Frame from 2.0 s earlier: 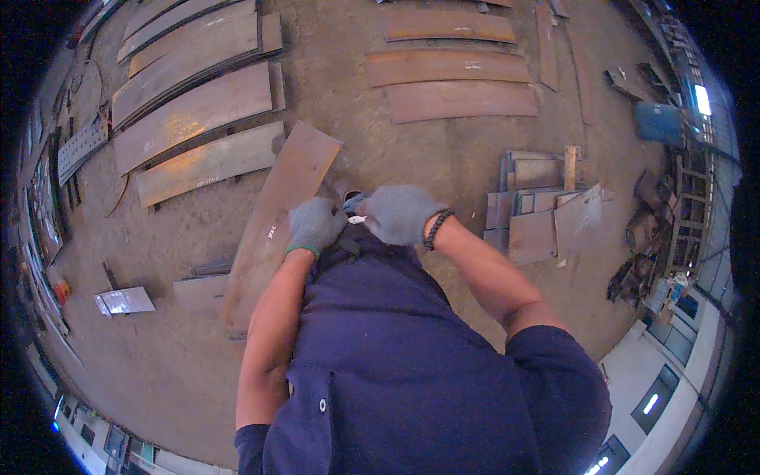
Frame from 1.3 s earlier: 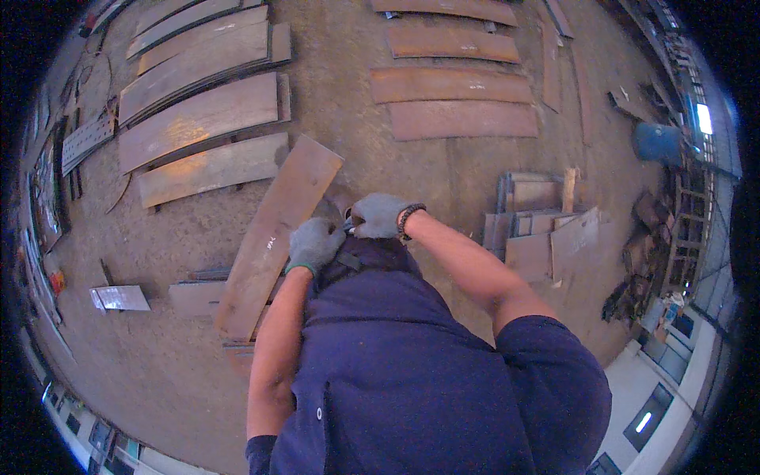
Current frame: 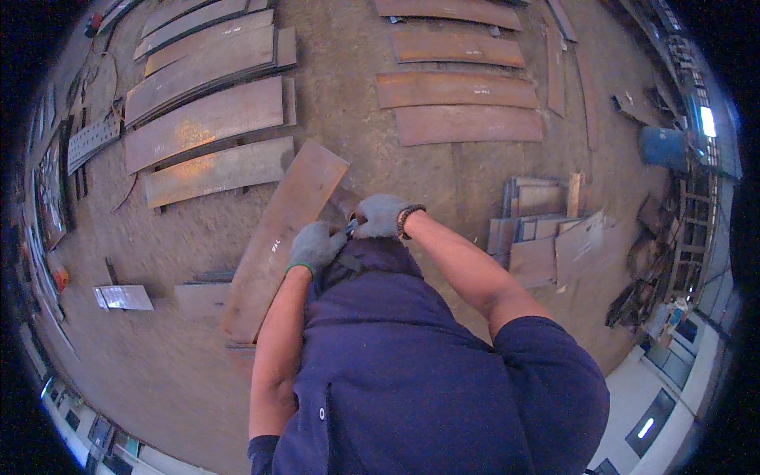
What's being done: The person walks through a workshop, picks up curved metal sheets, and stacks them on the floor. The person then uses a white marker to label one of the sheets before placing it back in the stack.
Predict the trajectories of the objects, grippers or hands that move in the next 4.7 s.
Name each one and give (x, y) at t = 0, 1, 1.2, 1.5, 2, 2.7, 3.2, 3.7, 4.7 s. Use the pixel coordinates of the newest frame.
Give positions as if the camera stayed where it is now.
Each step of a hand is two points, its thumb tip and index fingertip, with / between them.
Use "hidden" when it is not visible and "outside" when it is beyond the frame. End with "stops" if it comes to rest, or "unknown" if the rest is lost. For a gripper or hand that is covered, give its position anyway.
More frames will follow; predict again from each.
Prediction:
long curved rusty metal sheet: (279, 235) (279, 235) (279, 235) (279, 235) (282, 270) (288, 263) (334, 201) (338, 184) (278, 268)
white marker: (353, 224) (372, 259) stops
left hand: (347, 234)/(335, 237) (325, 324)/(334, 325) (318, 313)/(329, 313) (290, 285)/(302, 279) (285, 291)/(287, 280) (293, 282)/(299, 269) (331, 233)/(351, 227) (356, 210)/(360, 191) (279, 283)/(290, 259)
right hand: (358, 236)/(365, 224) (404, 172)/(416, 169) (341, 180)/(357, 171) (304, 202)/(308, 188) (290, 199)/(296, 186) (306, 185)/(315, 169) (350, 129)/(368, 104) (323, 131)/(345, 106) (157, 265)/(161, 255)

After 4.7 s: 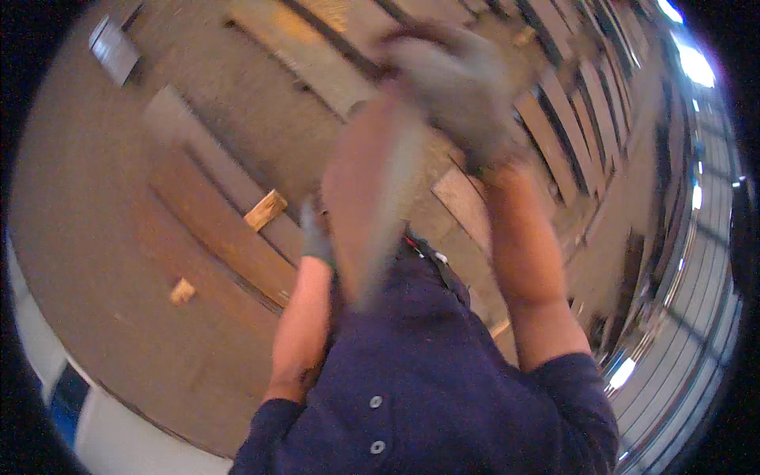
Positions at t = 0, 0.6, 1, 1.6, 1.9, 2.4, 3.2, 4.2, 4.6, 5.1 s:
long curved rusty metal sheet: (368, 190) (346, 167) (365, 188) (430, 218) (443, 217) (414, 275) (431, 246) (422, 253) (483, 262) (517, 240)
left hand: (313, 194)/(338, 185) (320, 194)/(257, 145) (272, 247)/(229, 229) (351, 300)/(314, 267) (323, 317)/(288, 264) (351, 354)/(314, 282) (396, 283)/(384, 166) (510, 234)/(494, 254) (602, 267)/(573, 281) (612, 203)/(589, 225)
right hand: (396, 61)/(383, 56) (209, 74)/(216, 78) (267, 166)/(276, 156) (440, 256)/(437, 238) (473, 246)/(465, 226) (468, 229)/(457, 221) (420, 201)/(419, 161) (410, 216)/(383, 211) (436, 234)/(408, 225) (478, 232)/(456, 222)

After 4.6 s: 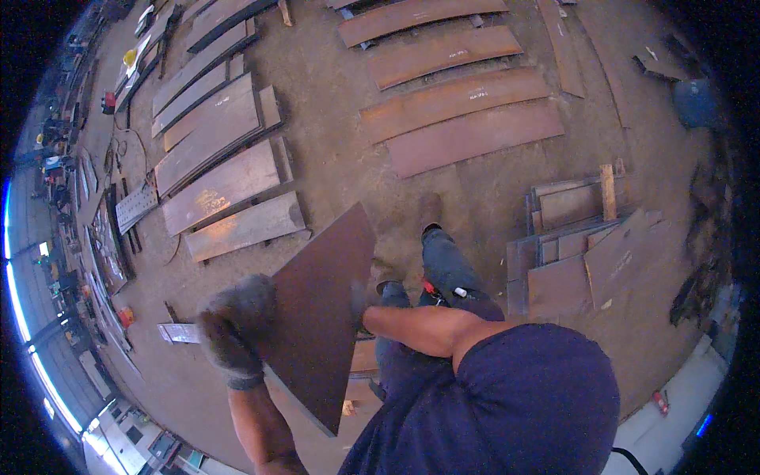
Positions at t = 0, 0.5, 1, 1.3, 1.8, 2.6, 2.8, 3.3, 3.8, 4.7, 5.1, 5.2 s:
long curved rusty metal sheet: (321, 303) (336, 237) (344, 145) (424, 140) (502, 92) (509, 152) (500, 173) (489, 177) (498, 173) (470, 147) stops
left hand: (199, 317)/(242, 329) (180, 220)/(231, 225) outside/(266, 20) outside/(398, 6) (369, 64)/(378, 65) (461, 172)/(445, 184) (461, 171)/(464, 189) (447, 168)/(447, 186) (450, 200)/(439, 194) (446, 176)/(438, 185) (392, 177)/(392, 182) (392, 180)/(395, 185)
right hand: (350, 272)/(336, 285) (389, 214)/(373, 227) (388, 156)/(383, 159) (453, 123)/(463, 60) (581, 74)/(588, 68) (610, 105)/(608, 108) (619, 126)/(619, 124) (614, 155)/(614, 159) (590, 147)/(593, 153) (515, 153)/(519, 158) (443, 153)/(447, 162) (443, 161)/(448, 169)

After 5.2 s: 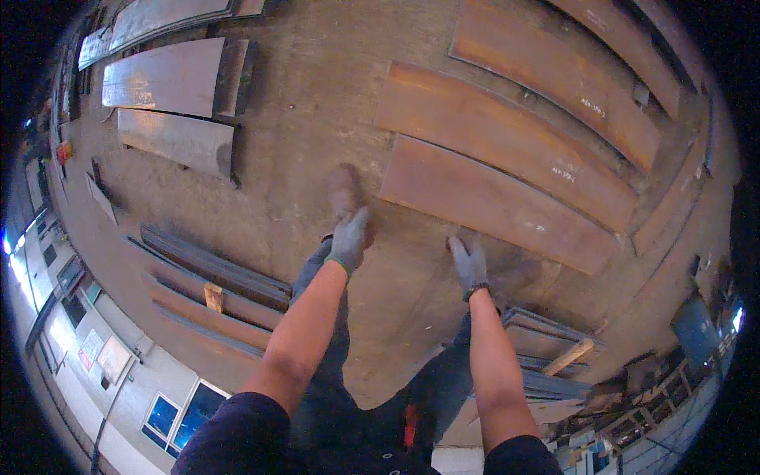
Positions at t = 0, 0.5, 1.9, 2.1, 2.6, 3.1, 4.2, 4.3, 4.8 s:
long curved rusty metal sheet: (499, 204) (499, 204) (499, 204) (501, 201) (504, 203) (483, 200) stops
left hand: (366, 212)/(367, 214) (379, 134)/(378, 144) (395, 120)/(386, 117) (391, 124)/(380, 120) (396, 126)/(385, 122) (405, 137)/(398, 131) (411, 139)/(406, 133) stops
right hand: (452, 239)/(450, 247) (419, 184)/(423, 182) (537, 171)/(539, 167) (558, 187)/(558, 188) (556, 194)/(558, 198) (563, 200)/(566, 203) (401, 204)/(396, 190) (403, 202)/(397, 187) (403, 200)/(400, 184)

